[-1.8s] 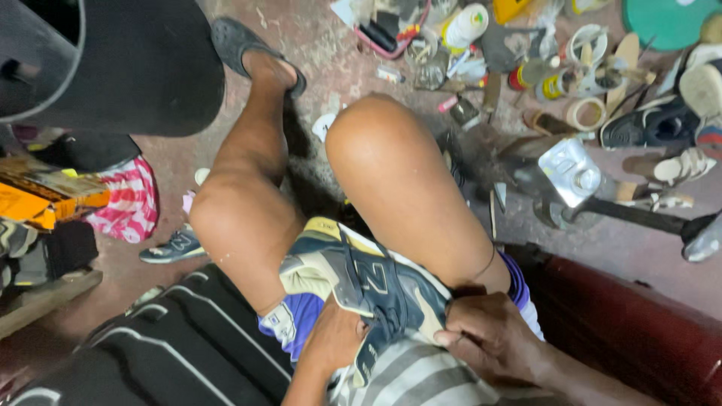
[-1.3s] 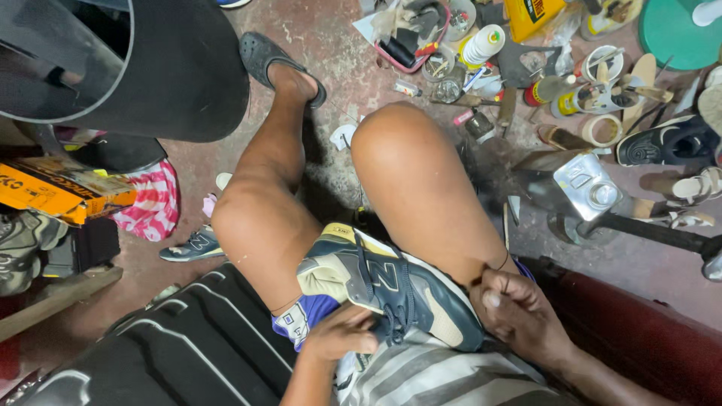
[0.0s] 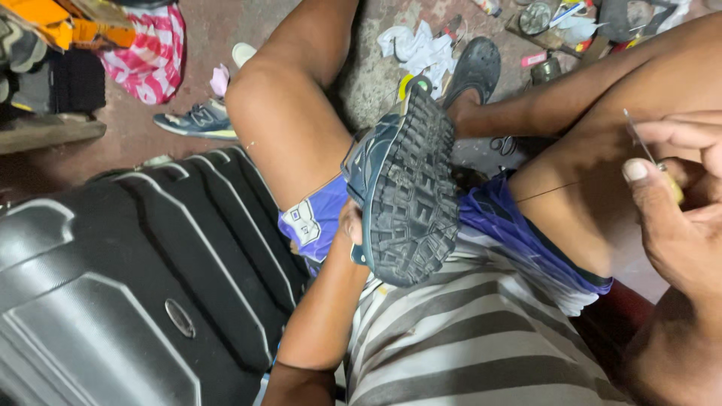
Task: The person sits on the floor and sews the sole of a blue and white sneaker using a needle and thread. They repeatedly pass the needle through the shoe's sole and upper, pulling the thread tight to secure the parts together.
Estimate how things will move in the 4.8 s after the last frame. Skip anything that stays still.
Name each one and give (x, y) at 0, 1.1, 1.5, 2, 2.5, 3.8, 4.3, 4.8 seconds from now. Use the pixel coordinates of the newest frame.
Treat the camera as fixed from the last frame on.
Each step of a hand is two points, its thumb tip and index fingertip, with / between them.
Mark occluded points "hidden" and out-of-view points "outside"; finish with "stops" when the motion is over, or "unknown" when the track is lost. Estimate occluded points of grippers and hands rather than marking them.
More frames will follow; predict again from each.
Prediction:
blue and white sneaker: (404, 189) (401, 177) (414, 168) (408, 170) (412, 178) (408, 170) (409, 168) (415, 163)
wooden-handled stitching awl: (661, 171) (437, 240) (476, 225) (515, 220) (512, 228) hidden hidden hidden
left hand: (377, 232)/(397, 159) (385, 234)/(405, 158) (416, 232)/(423, 162) (461, 227)/(466, 228) (487, 239)/(482, 237) (497, 225)/(483, 216) (497, 226)/(480, 216) (500, 221)/(482, 214)
right hand: (631, 161)/(641, 140) (465, 265)/(438, 237) (512, 248)/(489, 217) (546, 231)/(526, 211) (535, 239)/(520, 223) (536, 241)/(525, 224) (535, 238)/(529, 223) (531, 219)/(534, 209)

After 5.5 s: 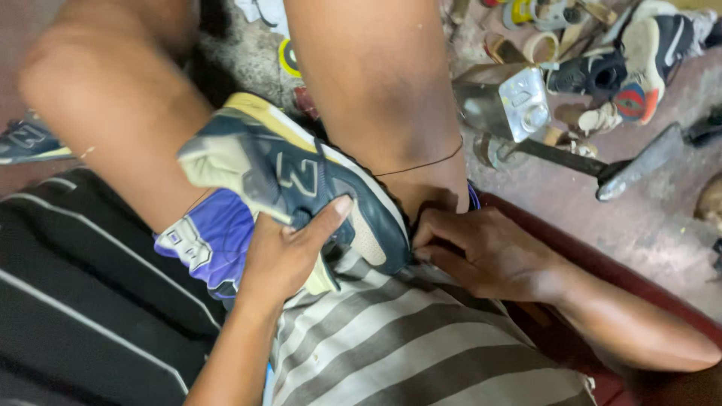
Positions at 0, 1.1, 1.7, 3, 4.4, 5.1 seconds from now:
blue and white sneaker: (299, 180) (250, 185) (272, 170) (307, 237) (309, 205) (309, 212)
wooden-handled stitching awl: hidden (381, 332) (320, 336) (484, 238) (469, 230) (457, 230)
black sewing thread: (423, 165) (423, 165) (423, 165) (468, 163) (423, 164) (433, 174)
left hand: (344, 201)/(334, 189) (299, 246)/(277, 255) (266, 229)/(262, 198) (276, 286)/(272, 267) (313, 237)/(315, 201) (333, 241)/(337, 222)
right hand: (427, 253)/(425, 240) (340, 171)/(290, 179) (328, 217)/(295, 151) (379, 166)/(344, 190) (485, 240)/(463, 224) (485, 244)/(455, 220)

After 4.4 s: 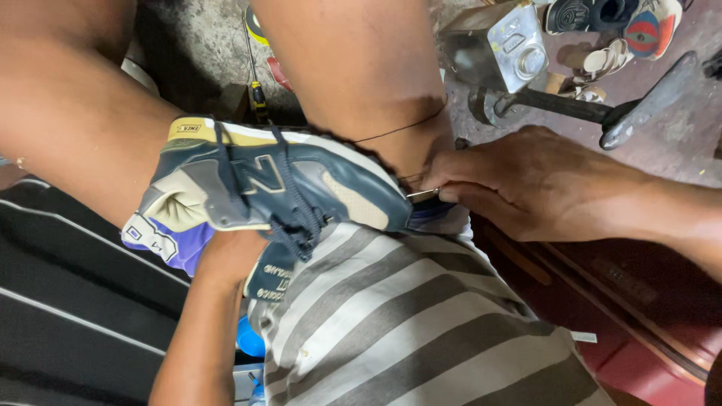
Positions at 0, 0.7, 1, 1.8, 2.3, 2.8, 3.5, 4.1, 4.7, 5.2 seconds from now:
blue and white sneaker: (276, 189) (278, 197) (287, 189) (282, 208) (284, 204) (277, 218) (276, 207) (272, 204) (280, 194) (275, 196)
wooden-handled stitching awl: (434, 193) (426, 194) (425, 193) (423, 203) (421, 210) hidden hidden hidden hidden hidden
black sewing thread: (400, 127) (407, 135) (403, 136) (381, 140) (387, 138) (378, 142) (389, 136) (382, 134) (390, 124) (388, 130)
left hand: (287, 223)/(282, 185) (309, 223)/(310, 203) (312, 232)/(316, 208) (280, 190)/(302, 188) (298, 225)/(308, 211) (306, 230)/(314, 212) (300, 239)/(305, 216) (302, 241)/(306, 210) (302, 238)/(310, 215) (301, 242)/(309, 222)
right hand: (452, 201)/(428, 187) (457, 205)/(423, 184) (474, 209)/(422, 186) (416, 226)/(430, 210) (448, 212)/(421, 207) (438, 227)/(402, 206) (428, 219)/(409, 203) (433, 233)/(401, 207) (425, 201)/(411, 190) (431, 215)/(407, 200)

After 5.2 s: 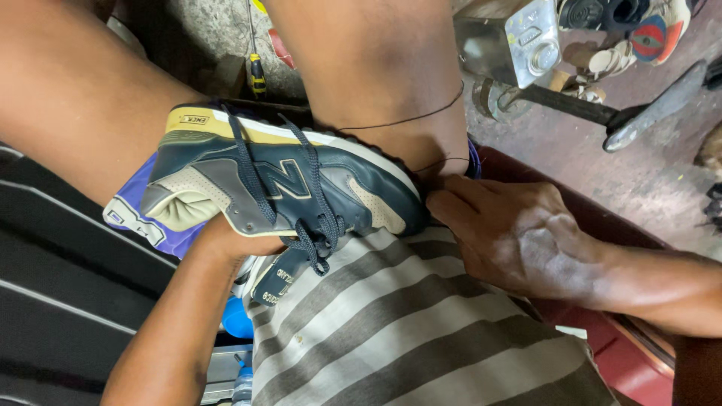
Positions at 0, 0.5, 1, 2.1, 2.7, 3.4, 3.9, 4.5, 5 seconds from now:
blue and white sneaker: (282, 180) (280, 184) (288, 174) (280, 175) (275, 167) (275, 165) (282, 173) stops
left hand: (307, 231)/(317, 210) (307, 231)/(316, 214) (301, 219)/(309, 203) (293, 226)/(300, 201) (280, 224)/(291, 201) (272, 230)/(282, 197) (363, 246)/(370, 199) (364, 232)/(375, 228) (364, 240)/(362, 209)
right hand: (464, 225)/(441, 208) (440, 211)/(439, 202) (456, 223)/(462, 203) (453, 229)/(456, 216) (438, 227)/(460, 213) (474, 222)/(443, 213) (455, 242)/(432, 228) (434, 250)/(454, 230) (470, 256)/(436, 252)

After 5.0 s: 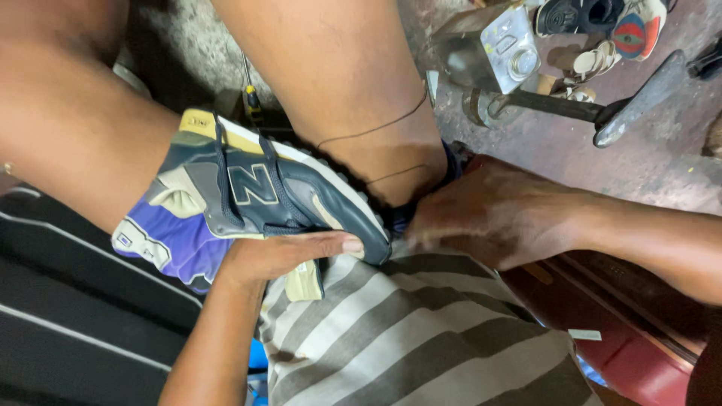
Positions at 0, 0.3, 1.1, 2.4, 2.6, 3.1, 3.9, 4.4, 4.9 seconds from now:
blue and white sneaker: (265, 189) (250, 189) (286, 151) (252, 105) (256, 100) (251, 104) (239, 119) (246, 131) (258, 141)
wooden-handled stitching awl: hidden hidden hidden (347, 87) (348, 79) (339, 83) (324, 90) (324, 95) (327, 117)
black sewing thread: (378, 127) (385, 123) (204, 275) (519, 113) (158, 141) (472, 113) (498, 105) (462, 114) (482, 112)
left hand: (348, 242)/(345, 214) (319, 238)/(315, 207) (222, 287)/(208, 249) (227, 177)/(175, 223) (13, 148)/(7, 227) outside (244, 164)/(230, 179) (302, 216)/(317, 217) (321, 231)/(322, 160)
right hand: (442, 246)/(410, 244) (438, 215)/(428, 212) (379, 119)/(341, 108) (371, 126)/(320, 100) (368, 119)/(318, 98) (370, 115)/(317, 100) (345, 128)/(296, 96) (326, 127)/(292, 101) (328, 143)/(292, 118)

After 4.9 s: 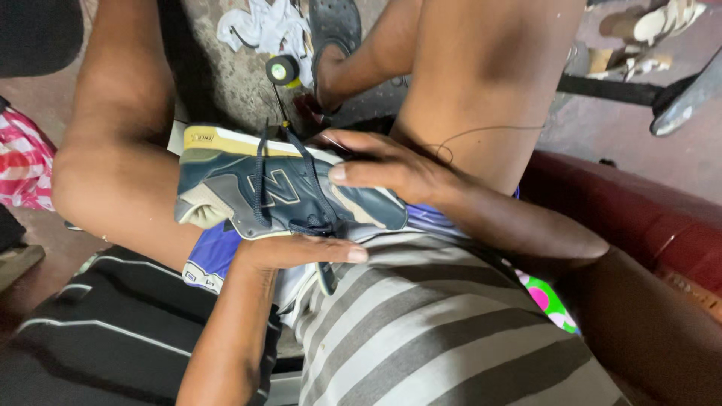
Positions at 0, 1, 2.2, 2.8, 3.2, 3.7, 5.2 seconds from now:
blue and white sneaker: (284, 186) (267, 217) (267, 246) (266, 242) (270, 224) (257, 214) (274, 216)
wooden-handled stitching awl: (338, 156) (346, 209) (413, 158) (291, 307) (313, 283) (338, 261) (381, 231)
black sewing thread: (479, 130) (464, 124) hidden (380, 188) stops
left hand: (353, 256)/(348, 187) (304, 294)/(287, 211) (273, 277)/(254, 188) (284, 273)/(267, 184) (315, 297)/(297, 227) (335, 277)/(313, 214) (352, 249)/(379, 235)
right hand: (340, 181)/(310, 160) (349, 287)/(295, 168) (430, 182)/(423, 180) (331, 305)/(287, 302) (368, 283)/(311, 282) (382, 259)/(342, 254) (407, 236)/(382, 224)

